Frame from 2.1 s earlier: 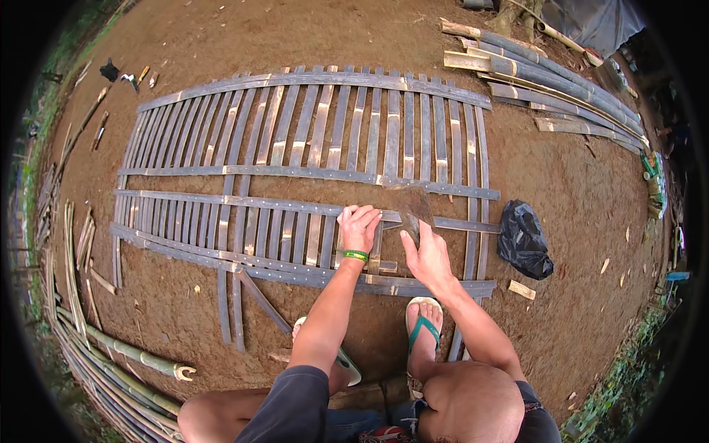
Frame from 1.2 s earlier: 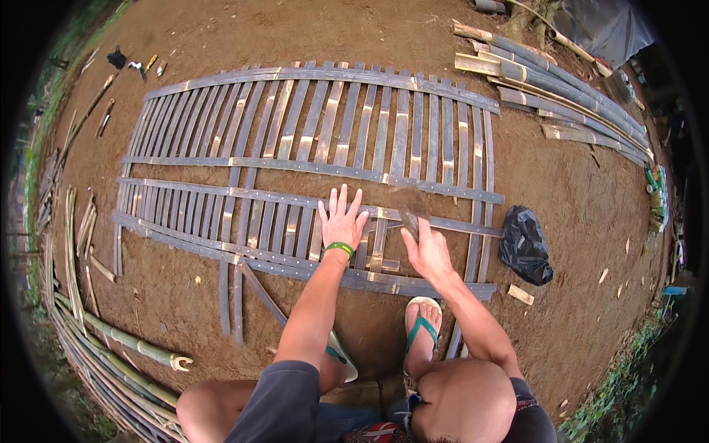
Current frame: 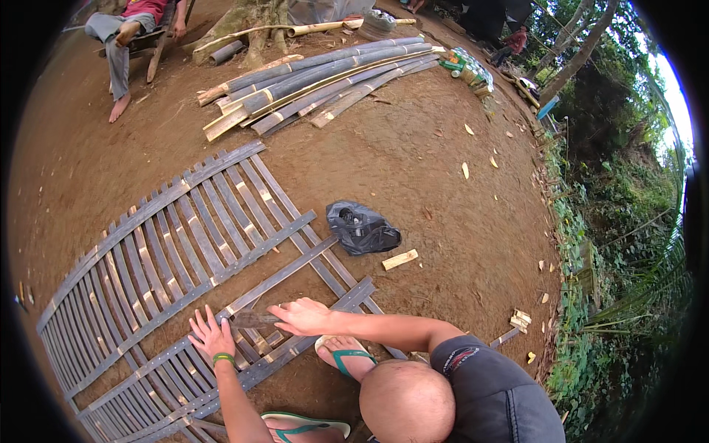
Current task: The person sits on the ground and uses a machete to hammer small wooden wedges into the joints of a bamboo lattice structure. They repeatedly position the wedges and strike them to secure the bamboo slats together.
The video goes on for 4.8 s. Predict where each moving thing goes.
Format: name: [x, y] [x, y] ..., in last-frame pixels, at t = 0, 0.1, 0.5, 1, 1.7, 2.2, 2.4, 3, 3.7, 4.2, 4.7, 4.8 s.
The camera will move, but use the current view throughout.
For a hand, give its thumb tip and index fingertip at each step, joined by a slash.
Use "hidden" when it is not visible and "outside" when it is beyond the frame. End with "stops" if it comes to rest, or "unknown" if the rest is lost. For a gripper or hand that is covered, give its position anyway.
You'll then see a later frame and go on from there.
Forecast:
hatchet with wooden handle: [257, 320] [250, 328] [251, 334] [253, 338] [236, 326] [256, 302] [258, 304] [252, 300] [272, 304] [270, 315] [254, 295] [263, 285]
right hand: [280, 327]/[273, 310] [276, 331]/[266, 314] [274, 342]/[265, 326] [279, 341]/[260, 323] [266, 331]/[245, 313] [256, 318]/[253, 303] [260, 319]/[258, 303] [258, 309]/[262, 294] [280, 302]/[263, 290] [279, 305]/[261, 301] [264, 301]/[264, 285] [268, 297]/[270, 281]

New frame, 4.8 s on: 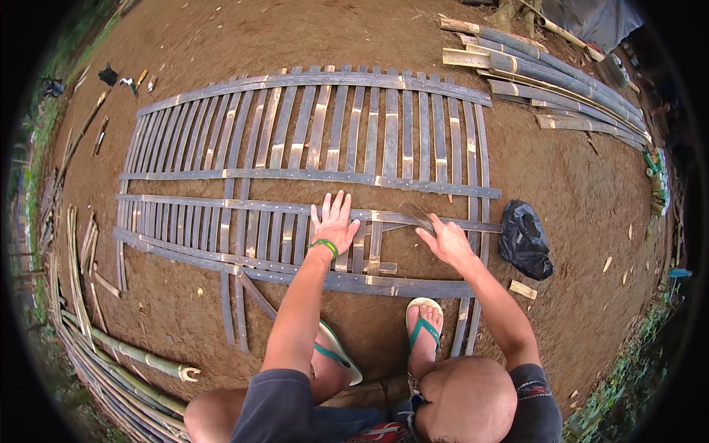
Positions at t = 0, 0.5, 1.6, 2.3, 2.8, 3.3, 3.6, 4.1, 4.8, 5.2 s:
hatchet with wooden handle: [420, 218] [400, 218] [399, 183] [398, 179] [402, 202] [401, 177] [390, 191] [397, 193] [397, 171] [394, 176]
right hand: [417, 232]/[427, 220] [391, 231]/[400, 213] [389, 185]/[400, 196] [392, 180]/[406, 195] [392, 188]/[409, 205] [397, 190]/[409, 186] [391, 209]/[406, 200] [392, 213]/[407, 200] [408, 179]/[414, 164] [405, 184]/[408, 169]

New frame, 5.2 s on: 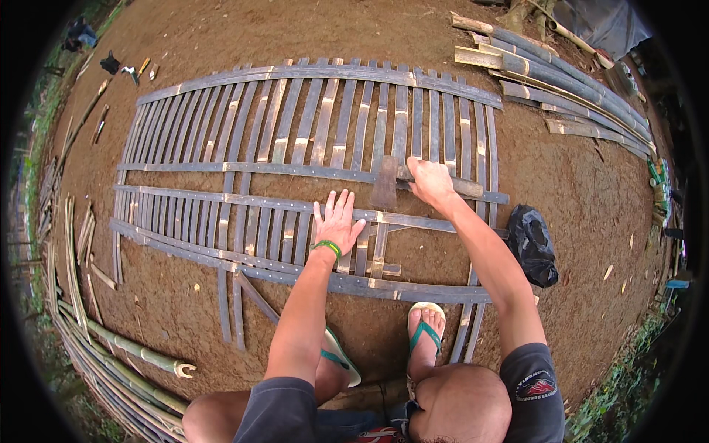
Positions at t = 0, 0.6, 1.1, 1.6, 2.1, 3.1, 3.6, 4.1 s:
hatchet with wooden handle: [401, 176] [400, 178] [398, 177] [398, 182] [406, 194] [406, 196] [421, 210] [410, 179]
right hand: [412, 184]/[416, 169] [412, 188]/[415, 172] [412, 185]/[411, 170] [415, 190]/[414, 174] [419, 198]/[418, 183] [422, 197]/[423, 184] [409, 213]/[411, 211] [404, 190]/[410, 186]

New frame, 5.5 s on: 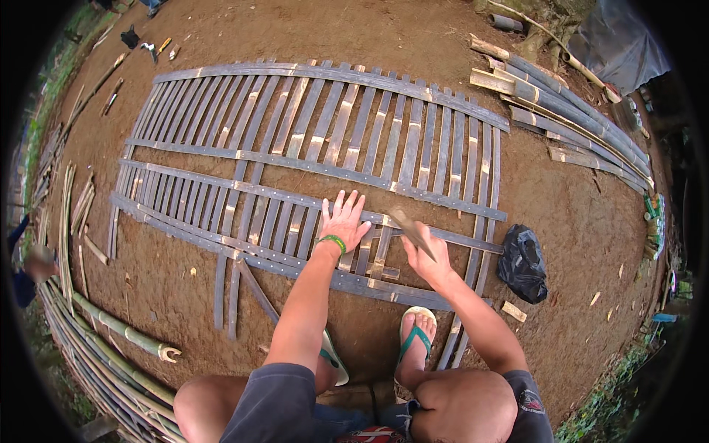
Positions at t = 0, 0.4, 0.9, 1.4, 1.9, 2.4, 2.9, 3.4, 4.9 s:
hatchet with wooden handle: [411, 233] [401, 228] [422, 228] [492, 346] [492, 351] [492, 351] [492, 351] [492, 351] [494, 341]
right hand: [403, 238]/[414, 225] [405, 236]/[415, 222] [417, 247]/[426, 237] [487, 351]/[504, 344] [516, 257]/[516, 257] [514, 266]/[515, 268] [392, 286]/[395, 288] [379, 277]/[383, 280] [489, 349]/[500, 344]

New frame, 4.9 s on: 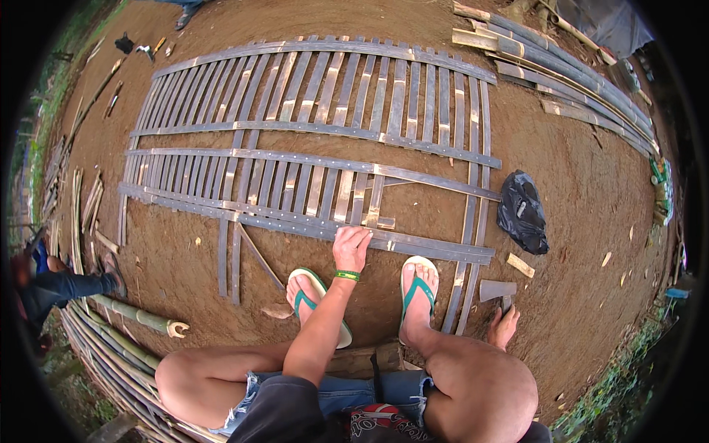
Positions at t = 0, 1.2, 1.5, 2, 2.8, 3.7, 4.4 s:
hatchet with wooden handle: [504, 299] [387, 241] [385, 239] [408, 230] [454, 165] [420, 219] [384, 241]
left hand: [369, 235]/[368, 231] [370, 236]/[369, 230] [370, 235]/[369, 230] [370, 236]/[368, 229] [367, 232]/[345, 205] [357, 222]/[332, 189] [351, 223]/[328, 191]
right hand: [499, 309]/[512, 304] [390, 254]/[398, 238] [391, 250]/[399, 236] [401, 243]/[412, 235] [459, 191]/[468, 170] [404, 227]/[420, 225] [373, 250]/[391, 246]

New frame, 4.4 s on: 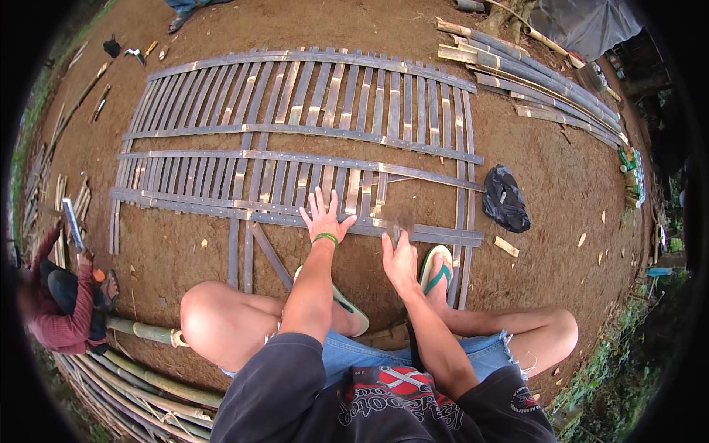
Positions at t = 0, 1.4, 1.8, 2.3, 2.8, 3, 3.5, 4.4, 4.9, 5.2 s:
hatchet with wooden handle: [398, 227] [394, 242] [417, 241] [400, 239] [391, 233] [389, 232] [398, 230] [395, 232] [398, 230] [402, 225]
right hand: [386, 237]/[399, 234] [386, 248]/[392, 251] [408, 236]/[406, 242] [390, 242]/[398, 241] [385, 242]/[397, 240] [384, 241]/[397, 240] [389, 240]/[401, 238] [389, 238]/[401, 237] [387, 234]/[399, 224] [390, 228]/[400, 217]

